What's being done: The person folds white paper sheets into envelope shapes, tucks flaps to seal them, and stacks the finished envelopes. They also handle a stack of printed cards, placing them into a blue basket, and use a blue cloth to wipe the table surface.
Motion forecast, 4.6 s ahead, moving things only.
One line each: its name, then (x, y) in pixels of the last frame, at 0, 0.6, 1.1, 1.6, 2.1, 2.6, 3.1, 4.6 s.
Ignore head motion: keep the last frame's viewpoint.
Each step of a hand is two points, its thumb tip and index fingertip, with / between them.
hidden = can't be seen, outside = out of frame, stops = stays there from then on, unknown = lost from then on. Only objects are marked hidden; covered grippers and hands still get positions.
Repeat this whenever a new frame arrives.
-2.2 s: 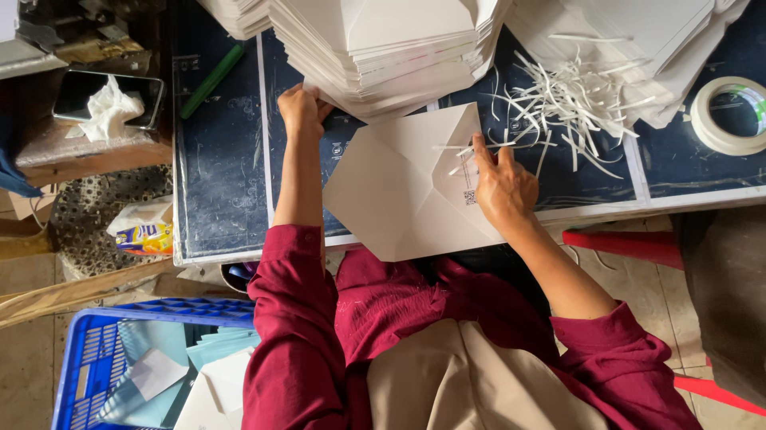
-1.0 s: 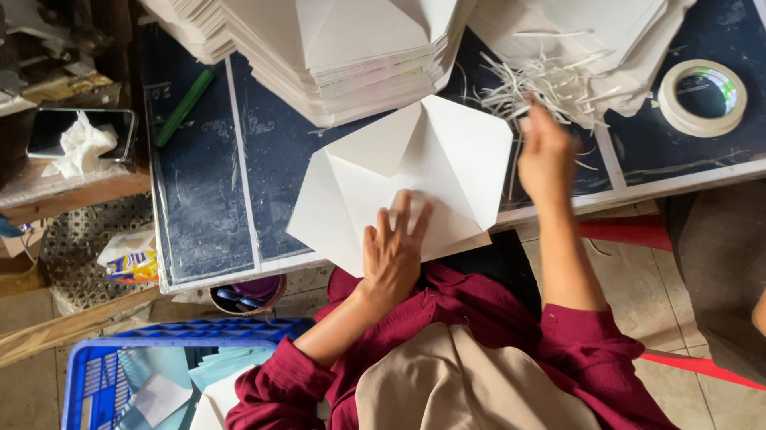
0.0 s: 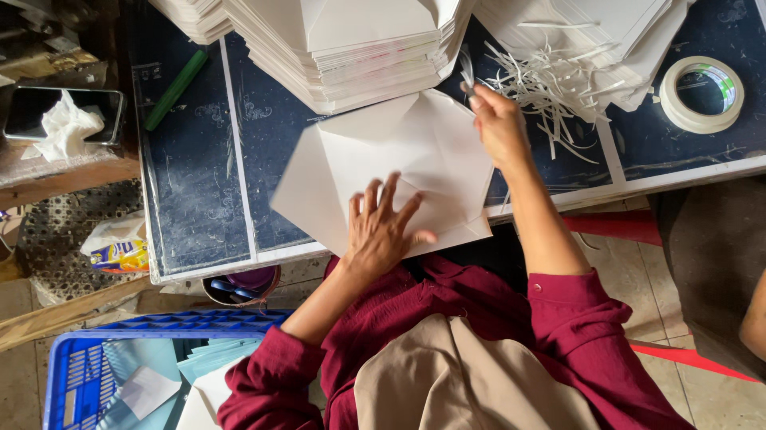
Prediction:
small red cutter: (468, 81) (454, 98) (486, 213) hidden hidden hidden hidden (508, 147)
left hand: (437, 252)/(423, 202) (428, 222)/(413, 163) (422, 223)/(409, 164) (437, 226)/(421, 169) (440, 220)/(423, 163) (440, 219)/(423, 162) (438, 217)/(422, 163) (446, 215)/(424, 158)
right hand: (473, 113)/(467, 99) (470, 130)/(455, 113) (485, 228)/(461, 217) (476, 156)/(464, 130) (497, 153)/(487, 125) (506, 124)/(500, 88) (523, 103)/(520, 76) (489, 169)/(475, 138)

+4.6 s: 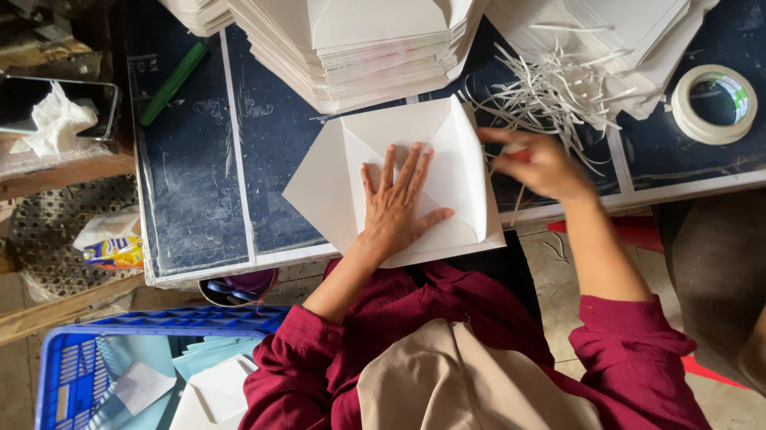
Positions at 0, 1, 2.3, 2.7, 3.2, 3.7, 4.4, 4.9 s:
white paper envelope: (371, 18) (405, 174) (400, 184) (390, 177) (395, 177) (398, 178) (397, 179) hidden
white paper envelope: hidden hidden hidden hidden hidden (385, 22) (385, 22) (396, 167)
small red cutter: (517, 153) (567, 117) hidden hidden (507, 218) hidden hidden hidden
left hand: (451, 220)/(430, 161) (432, 272)/(419, 216) (449, 204)/(431, 158) (418, 207)/(404, 159) (419, 207)/(406, 158) (423, 207)/(408, 158) (400, 81)/(381, 2) (406, 250)/(415, 203)
right hand: (497, 175)/(483, 143) (540, 119)/(548, 92) (472, 123)/(464, 100) (498, 203)/(471, 192) (506, 234)/(479, 217) (552, 160)/(543, 133) (452, 171)/(439, 143) (521, 128)/(513, 107)

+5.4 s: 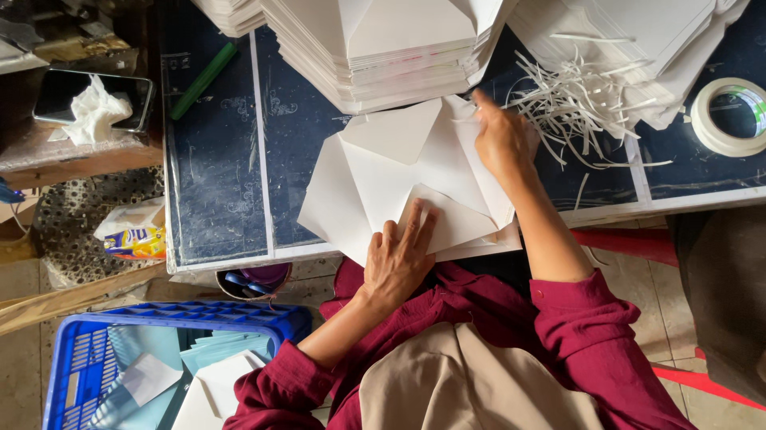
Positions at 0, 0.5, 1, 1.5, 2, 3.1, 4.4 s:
white paper envelope: (409, 179) (406, 177) (410, 178) (415, 179) (415, 170) (359, 175) (352, 155)
left hand: (421, 259)/(435, 220) (444, 248)/(417, 216) (450, 254)/(429, 196) (420, 261)/(425, 205) (402, 250)/(429, 193) (378, 255)/(391, 190) (409, 222)/(392, 163)
right hand: (483, 125)/(474, 106) (509, 231)/(483, 215) (505, 228)/(480, 215) (556, 186)/(544, 159) (504, 156)/(496, 150) (490, 145)/(541, 104) (484, 168)/(483, 176)

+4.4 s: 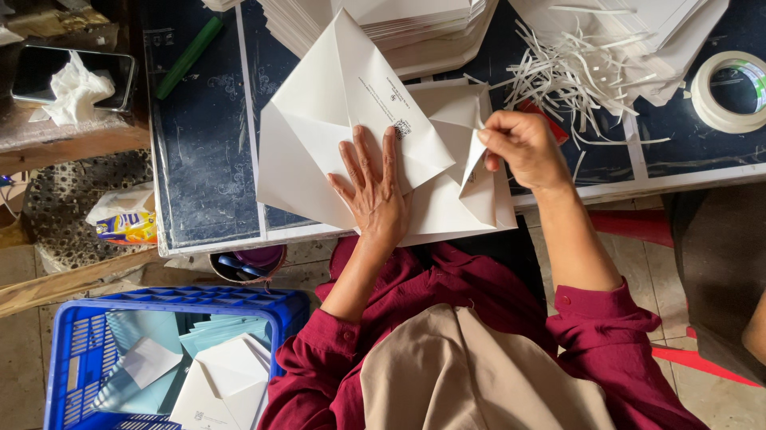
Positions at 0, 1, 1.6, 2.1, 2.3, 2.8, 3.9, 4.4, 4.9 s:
white paper envelope: (445, 167) (425, 160) (436, 167) (425, 161) (421, 162) (415, 163) hidden hidden hidden
white paper envelope: (347, 131) (301, 141) (293, 167) (293, 167) (294, 164) (283, 171) (415, 155) stops
white paper envelope: hidden hidden hidden hidden hidden outside outside outside (401, 14)
small red cutter: (548, 122) (548, 122) (548, 122) (548, 122) (548, 122) (548, 122) (570, 79) (594, 90) (570, 100)
pile of white paper strips: (569, 72) (569, 72) (569, 72) (569, 72) (569, 72) (569, 72) (586, 64) (580, 60) (567, 52)
left hand: (406, 201)/(388, 138) (408, 217)/(345, 147) (454, 205)/(425, 147) (445, 200)/(420, 144) (410, 210)/(370, 141) (313, 247)/(333, 198) (427, 71)/outside (372, 32)/outside (375, 87)/(402, 35)
right hand: (481, 143)/(481, 151) (445, 179)/(461, 137) (544, 160)/(522, 159) (435, 159)/(457, 113) (431, 167)/(453, 120) (429, 172)/(449, 123) (560, 102)/(571, 73) (571, 107)/(589, 97) (541, 119)/(564, 98)

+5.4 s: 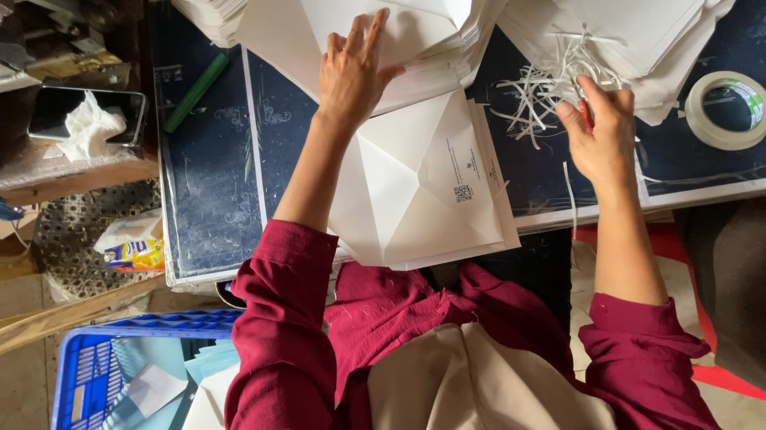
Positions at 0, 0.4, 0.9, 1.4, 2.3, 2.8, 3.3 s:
white paper envelope: (359, 30) (337, 17) (419, 182) (417, 180) (409, 184) (404, 182) (410, 179)
small red cutter: (584, 110) (592, 94) (577, 72) (559, 68) (528, 172) (515, 219) hidden
left hand: (400, 77)/(382, 18) (348, 55)/outside (463, 250)/(439, 226) (473, 227)/(451, 178) (467, 228)/(448, 181) (447, 232)/(439, 180) (450, 233)/(434, 176)
right hand: (561, 114)/(582, 82) (590, 106)/(593, 88) (566, 83)/(579, 69) (544, 77)/(551, 58) (479, 125)/(473, 103) (516, 239)/(489, 222) (523, 216)/(500, 199)

